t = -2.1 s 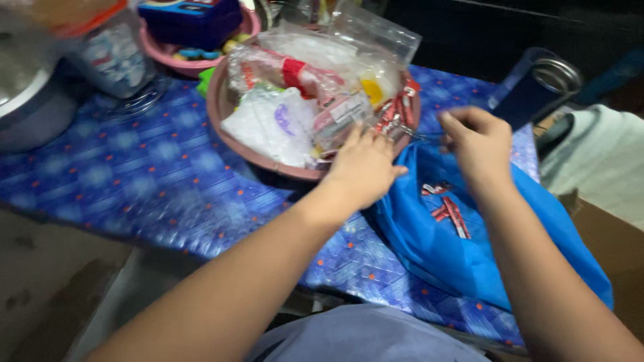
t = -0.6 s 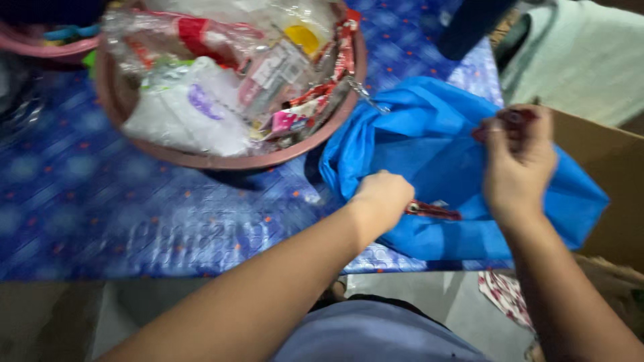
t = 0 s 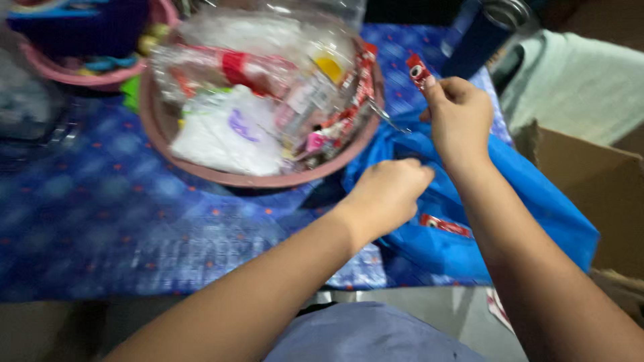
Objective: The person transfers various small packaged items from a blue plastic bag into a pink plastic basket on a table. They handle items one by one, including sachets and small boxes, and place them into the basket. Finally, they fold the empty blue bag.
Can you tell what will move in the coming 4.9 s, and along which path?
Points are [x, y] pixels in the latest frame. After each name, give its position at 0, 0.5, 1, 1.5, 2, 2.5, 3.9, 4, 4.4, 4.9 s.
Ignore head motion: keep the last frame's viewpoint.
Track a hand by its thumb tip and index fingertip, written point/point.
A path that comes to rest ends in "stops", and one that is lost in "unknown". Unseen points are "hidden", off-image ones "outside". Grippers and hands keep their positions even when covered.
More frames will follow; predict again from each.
red coffee sachet: [420, 73] [373, 61] [371, 63] [371, 63] [371, 63] [371, 63] hidden hidden hidden hidden
red coffee sachet: [446, 225] [446, 225] [446, 225] [447, 216] [444, 189] [425, 196] [391, 75] stops
red Nescafe sachet: hidden hidden hidden hidden [402, 214] [410, 203] hidden hidden [392, 98] [349, 122]
red coffee sachet: hidden hidden hidden hidden [469, 200] [469, 200] [469, 200] [469, 200] [469, 200] [476, 180]
red coffee sachet: hidden hidden hidden hidden hidden hidden [423, 214] [423, 214] [423, 214] [425, 193]
left hand: [412, 187]/[420, 184] [358, 103]/[362, 95] [383, 124]/[385, 116] [404, 248]/[411, 246] [377, 222]/[377, 223] [395, 212]/[393, 212] [369, 107]/[371, 78] [361, 114]/[366, 95] [381, 122]/[367, 115] [439, 174]/[437, 174]
right hand: [428, 81]/[425, 95] [375, 92]/[375, 84] [459, 189]/[462, 196] [454, 214]/[449, 196] [439, 207]/[445, 188] [423, 217]/[429, 184] [378, 91]/[382, 94] [381, 94]/[382, 105] [449, 128]/[434, 133] [454, 178]/[453, 178]

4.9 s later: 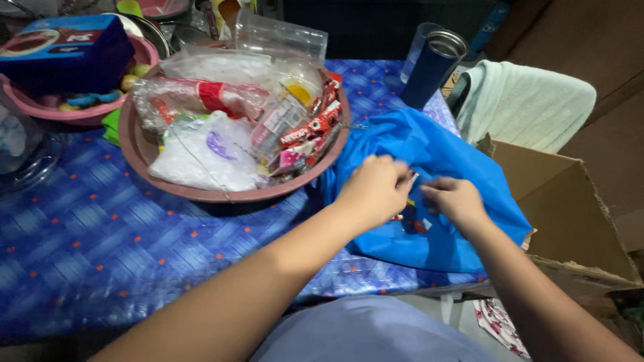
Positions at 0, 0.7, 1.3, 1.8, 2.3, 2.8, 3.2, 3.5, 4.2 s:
red coffee sachet: [411, 177] [430, 170] [323, 105] [309, 100] [319, 106] [328, 110] stops
red coffee sachet: [391, 202] [396, 185] [271, 92] [284, 100] [304, 102] [326, 104] stops
red coffee sachet: hidden hidden [391, 239] [391, 239] [391, 239] [400, 231] [396, 222] [386, 228] [390, 234]
small red and yellow wrapper scraps: hidden hidden [420, 230] [420, 230] [420, 230] [420, 230] [418, 210] [420, 202] [423, 207]
left hand: [402, 184]/[401, 184] [389, 216]/[387, 204] [267, 117]/[261, 89] [267, 112]/[274, 99] [352, 144]/[362, 134] [387, 235]/[389, 218] [377, 220]/[382, 213] [372, 222]/[373, 219] [373, 230]/[380, 227]
right hand: [423, 189]/[423, 189] [419, 161]/[417, 153] [335, 101]/[338, 89] [332, 113]/[323, 107] [410, 147]/[407, 144] [415, 237]/[425, 221] [416, 226]/[420, 222] [426, 210]/[425, 212] [426, 220]/[424, 216]

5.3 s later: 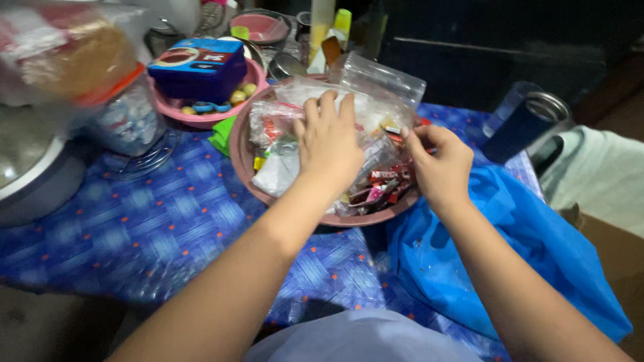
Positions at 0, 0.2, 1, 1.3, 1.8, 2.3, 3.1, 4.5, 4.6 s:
blue bag: [498, 256] [498, 256] [498, 256] [498, 256] [498, 256] [498, 256] [557, 206] [488, 247] [492, 245]
red coffee sachet: [365, 171] [343, 140] stops
dark narrow wrapper strip: hidden hidden [406, 207] [409, 200] [419, 175] [393, 101] [367, 140] stops
crumpled red sachet: hidden hidden hidden hidden hidden hidden [503, 190] [450, 222] [454, 223]
left hand: [350, 136]/[352, 99] [413, 171]/[424, 156] [401, 228]/[398, 221] [406, 240]/[405, 230] [417, 186]/[412, 173] [362, 119]/[367, 100] [435, 192]/[473, 163] [430, 189]/[439, 179] [438, 195]/[443, 187]
right hand: [409, 135]/[414, 138] [489, 160]/[469, 180] [469, 254]/[465, 244] [465, 237]/[463, 232] [443, 145]/[444, 143] [420, 129]/[419, 126] [594, 186]/[622, 188] [459, 232]/[447, 221] [466, 231]/[449, 213]

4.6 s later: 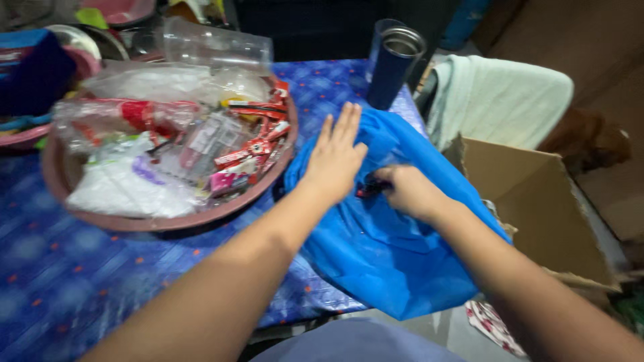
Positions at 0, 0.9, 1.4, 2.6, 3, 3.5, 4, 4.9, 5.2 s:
blue bag: [392, 211] [408, 210] [376, 243] [376, 243] [376, 243] [385, 220] [421, 167] [472, 169] [486, 188]
crumpled red sachet: [370, 188] [384, 188] [348, 107] [304, 128] hidden hidden hidden hidden hidden
left hand: [351, 163]/[353, 153] [361, 175]/[367, 167] [361, 116]/[359, 118] [265, 81]/[293, 100] [359, 89]/[346, 35] [321, 201]/[328, 166] [376, 132]/[367, 127] [420, 120]/[420, 130] [436, 131]/[432, 159]
right hand: [386, 192]/[367, 177] [389, 192]/[390, 188] [363, 119]/[359, 112] [321, 53]/[293, 68] [285, 78]/[263, 54] [411, 195]/[425, 150] [502, 140]/[486, 146] [542, 133]/[518, 136] [554, 131]/[528, 134]

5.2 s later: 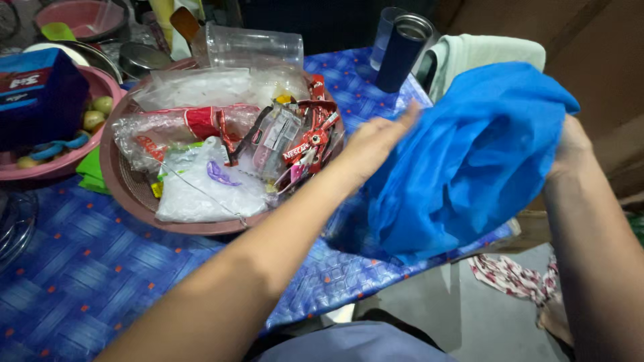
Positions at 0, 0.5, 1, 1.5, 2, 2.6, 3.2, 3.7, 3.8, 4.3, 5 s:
blue bag: [468, 161] [495, 134] [493, 158] [482, 199] [513, 144] [539, 158] [559, 147] [553, 155] [563, 149] [569, 128] [526, 161]
left hand: [414, 108]/[412, 138] [402, 144]/[400, 153] [499, 151]/[507, 131] [533, 181]/[554, 163] [529, 189]/[519, 182] [546, 188]/[510, 187] [543, 167]/[538, 161] [500, 132]/[480, 125] [522, 168]/[492, 133] [482, 165]/[481, 111] [448, 123]/[451, 118]
right hand: [524, 98]/[500, 103] [570, 32]/[529, 40] [543, 50]/[504, 66] [489, 117]/[485, 123] [600, 76]/[605, 53] [620, 91]/[613, 86] [629, 88]/[622, 83] [633, 74]/[627, 71] [633, 69]/[626, 65] [627, 60]/[622, 57] [601, 44]/[598, 43]

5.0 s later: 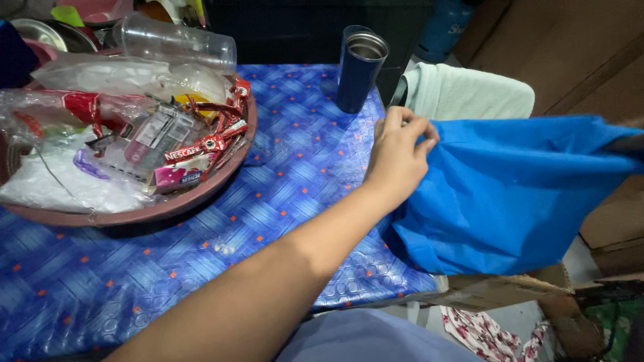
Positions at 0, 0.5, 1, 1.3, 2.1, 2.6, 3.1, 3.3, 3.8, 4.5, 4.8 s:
blue bag: [503, 191] [529, 180] [373, 174] [349, 167] [343, 151] [325, 211] [328, 229] [338, 235] [351, 231] [332, 191] [324, 144]
left hand: [428, 141]/[430, 136] [462, 135]/[469, 134] [283, 157]/[287, 165] [249, 179]/[249, 185] [240, 178]/[233, 167] [195, 236]/[187, 222] [278, 186]/[287, 129] [263, 195]/[274, 144] [253, 167]/[244, 156] [222, 130]/[211, 115] [186, 120]/[181, 79]
right hand: [600, 84]/[600, 83] [574, 65]/[581, 64] [439, 168]/[468, 158] [409, 119]/[418, 97] [496, 171]/[494, 164] [488, 248]/[471, 234] [423, 182]/[419, 165] [475, 158]/[468, 144] [491, 140]/[492, 144] [504, 101]/[484, 108] [522, 104]/[495, 109]

